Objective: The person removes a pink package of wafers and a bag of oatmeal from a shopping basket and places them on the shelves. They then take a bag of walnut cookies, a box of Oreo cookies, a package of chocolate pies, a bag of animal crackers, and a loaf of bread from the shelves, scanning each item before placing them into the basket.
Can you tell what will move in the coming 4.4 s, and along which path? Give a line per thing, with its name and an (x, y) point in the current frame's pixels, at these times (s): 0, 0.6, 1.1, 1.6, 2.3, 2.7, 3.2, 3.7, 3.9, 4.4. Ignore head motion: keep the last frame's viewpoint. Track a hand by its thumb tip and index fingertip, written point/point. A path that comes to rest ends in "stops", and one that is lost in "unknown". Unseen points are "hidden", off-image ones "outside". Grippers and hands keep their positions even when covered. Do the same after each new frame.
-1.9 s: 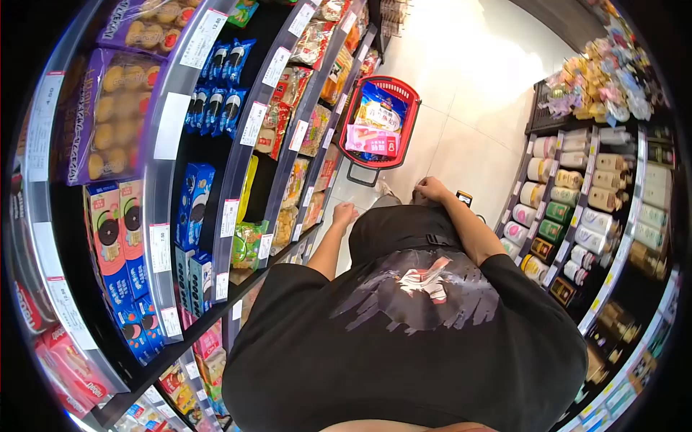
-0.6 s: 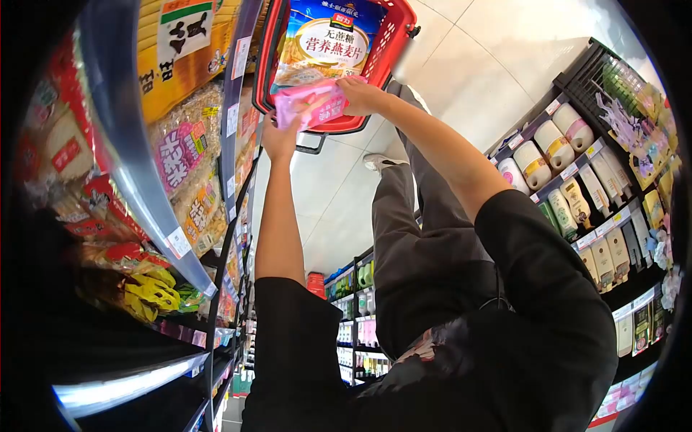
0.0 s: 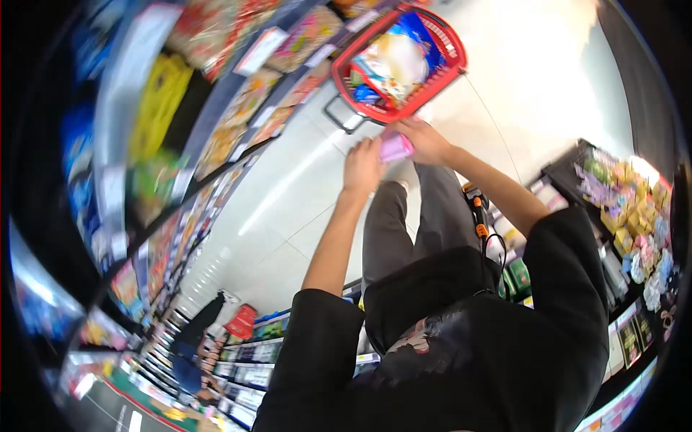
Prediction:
pink package of wafers: (396, 148) (276, 343) (249, 355) (200, 345) (139, 307) (118, 292) (125, 280) (128, 274) (128, 275) (124, 280)
left hand: (383, 161)/(377, 147) (291, 333)/(289, 317) (256, 371)/(248, 356) (199, 369)/(196, 351) (148, 317)/(148, 311) (127, 295)/(123, 290) (128, 285)/(124, 277) (121, 290)/(123, 283) (120, 287)/(121, 280) (120, 287)/(121, 276)
right hand: (404, 149)/(391, 129) (280, 341)/(275, 326) (247, 360)/(236, 336) (186, 332)/(183, 310) (127, 309)/(126, 294) (114, 302)/(105, 289) (120, 282)/(110, 266) (113, 251)/(115, 234) (114, 251)/(118, 241) (112, 267)/(111, 251)

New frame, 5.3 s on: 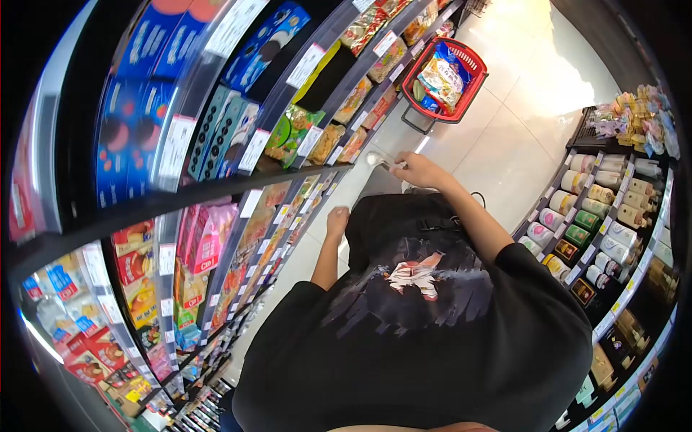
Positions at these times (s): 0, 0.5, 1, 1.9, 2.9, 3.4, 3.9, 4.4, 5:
blue and white bag of oatmeal: (444, 78) (444, 78) (444, 78) (448, 74) (455, 136) (402, 214) (333, 309) (294, 356) (244, 348)
left hand: (349, 210)/(347, 210) (368, 173)/(370, 178) (408, 103)/(407, 107) (424, 87)/(421, 93) (479, 181)/(475, 175) (438, 299)/(419, 287) (354, 330)/(350, 323) (316, 373)/(315, 358) (250, 372)/(244, 367)
right hand: (394, 171)/(400, 163) (433, 129)/(439, 127) (446, 98)/(449, 102) (466, 103)/(467, 113) (475, 121)/(461, 133) (436, 181)/(418, 181) (335, 317)/(310, 306) (285, 368)/(279, 362) (261, 351)/(251, 338)

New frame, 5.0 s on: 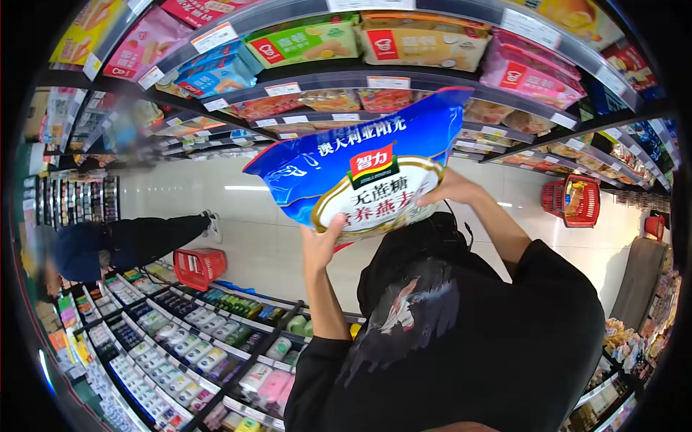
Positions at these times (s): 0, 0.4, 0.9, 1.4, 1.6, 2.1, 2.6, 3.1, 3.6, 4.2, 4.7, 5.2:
blue and white bag of oatmeal: (368, 173) (202, 183) (164, 225) (143, 175) (140, 142) (149, 113) (144, 115) (150, 109) (157, 109) (154, 109) stops
left hand: (339, 214)/(323, 195) (210, 225)/(219, 219) (178, 246)/(187, 235) (147, 186)/(150, 182) (140, 147)/(142, 144) (143, 99)/(146, 99) (149, 96)/(155, 93) (155, 90)/(160, 87) (162, 96)/(164, 91) (160, 96)/(162, 92) (154, 97)/(152, 92) (154, 108)/(153, 106)
right hand: (420, 206)/(406, 174) (254, 185)/(255, 177) (181, 228)/(187, 219) (169, 176)/(177, 173) (166, 145)/(173, 145) (176, 88)/(183, 81) (159, 99)/(161, 90) (155, 121)/(160, 112) (160, 129)/(165, 120) (171, 120)/(176, 111) (177, 121)/(186, 112) (179, 120)/(188, 110)

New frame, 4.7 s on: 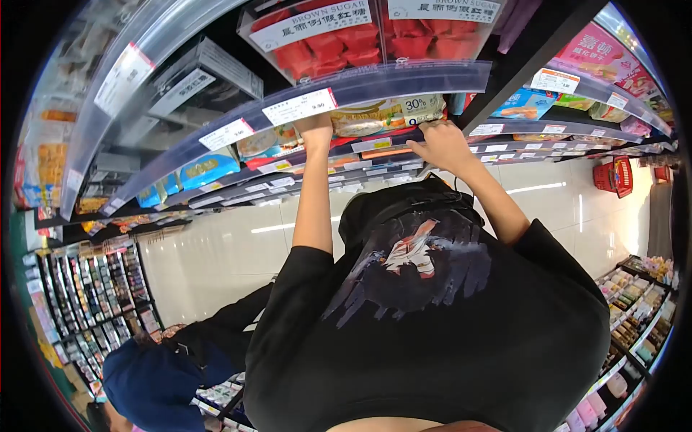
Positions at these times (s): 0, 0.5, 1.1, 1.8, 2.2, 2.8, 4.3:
blue and white bag of oatmeal: (384, 114) (390, 111) (403, 118) (403, 118) (403, 118) hidden hidden
left hand: (323, 95)/(312, 88) (352, 115)/(329, 112) (386, 305)/(380, 301) (536, 231)/(533, 230) (534, 235)/(529, 233) (581, 196)/(576, 198) (621, 196)/(619, 197)
right hand: (415, 144)/(427, 131) (414, 143)/(426, 128) (470, 261)/(475, 257) (550, 269)/(548, 271) (548, 284)/(544, 289) (599, 251)/(596, 254) (635, 225)/(632, 228)

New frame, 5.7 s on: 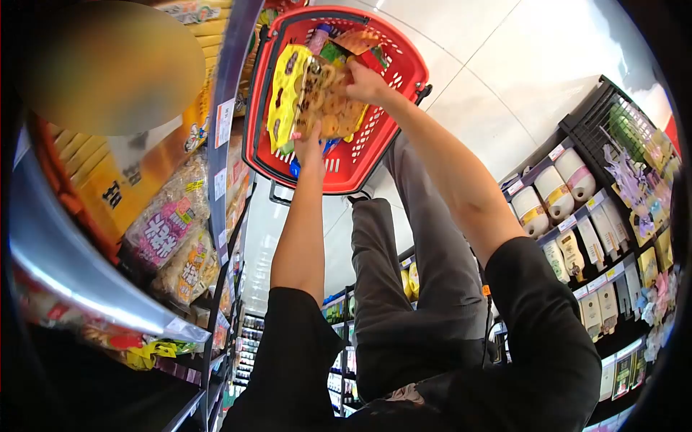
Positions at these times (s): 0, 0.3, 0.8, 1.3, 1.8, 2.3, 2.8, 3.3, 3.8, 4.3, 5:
yellow bag of walnut cookies: (314, 97) (302, 175) (312, 405) (311, 406) (311, 398) (254, 405) (206, 389) (186, 361) (180, 344) (185, 352) (185, 353)
left hand: (317, 123)/(304, 124) (305, 212)/(282, 198) (301, 419)/(292, 412) (302, 404)/(298, 392) (315, 401)/(304, 387) (269, 398)/(263, 383) (210, 386)/(199, 381) (178, 360)/(169, 348) (186, 348)/(180, 344) (179, 357)/(171, 348) (188, 353)/(182, 348)
right hand: (339, 88)/(347, 70) (342, 177)/(346, 137) (352, 401)/(336, 381) (325, 421)/(316, 405) (317, 411)/(311, 395) (270, 418)/(260, 406) (215, 398)/(202, 379) (162, 375)/(156, 364) (160, 343)/(148, 333) (189, 349)/(166, 348) (200, 351)/(172, 353)

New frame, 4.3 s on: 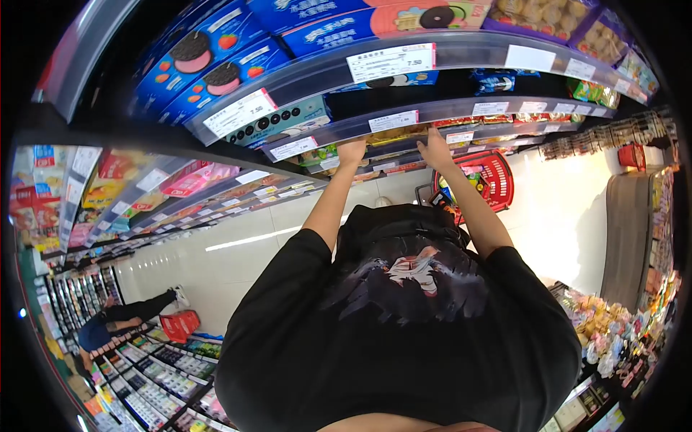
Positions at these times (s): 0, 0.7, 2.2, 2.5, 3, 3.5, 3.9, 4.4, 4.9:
red shopping basket: (474, 186) (474, 186) (474, 186) (474, 186) (471, 187) (469, 188) (428, 197) (357, 227) (313, 245)
left hand: (366, 127)/(357, 119) (365, 140)/(360, 133) (407, 273)/(406, 273) (390, 299)/(389, 299) (408, 324)/(400, 325) (408, 323)/(399, 329) (359, 347)/(362, 348) (299, 348)/(303, 346) (235, 345)/(238, 342)
right hand: (421, 143)/(430, 122) (424, 152)/(431, 127) (461, 234)/(462, 229) (438, 246)/(441, 244) (416, 212)/(420, 210) (405, 212)/(418, 205) (365, 229)/(377, 221) (312, 247)/(322, 246) (267, 259)/(277, 260)

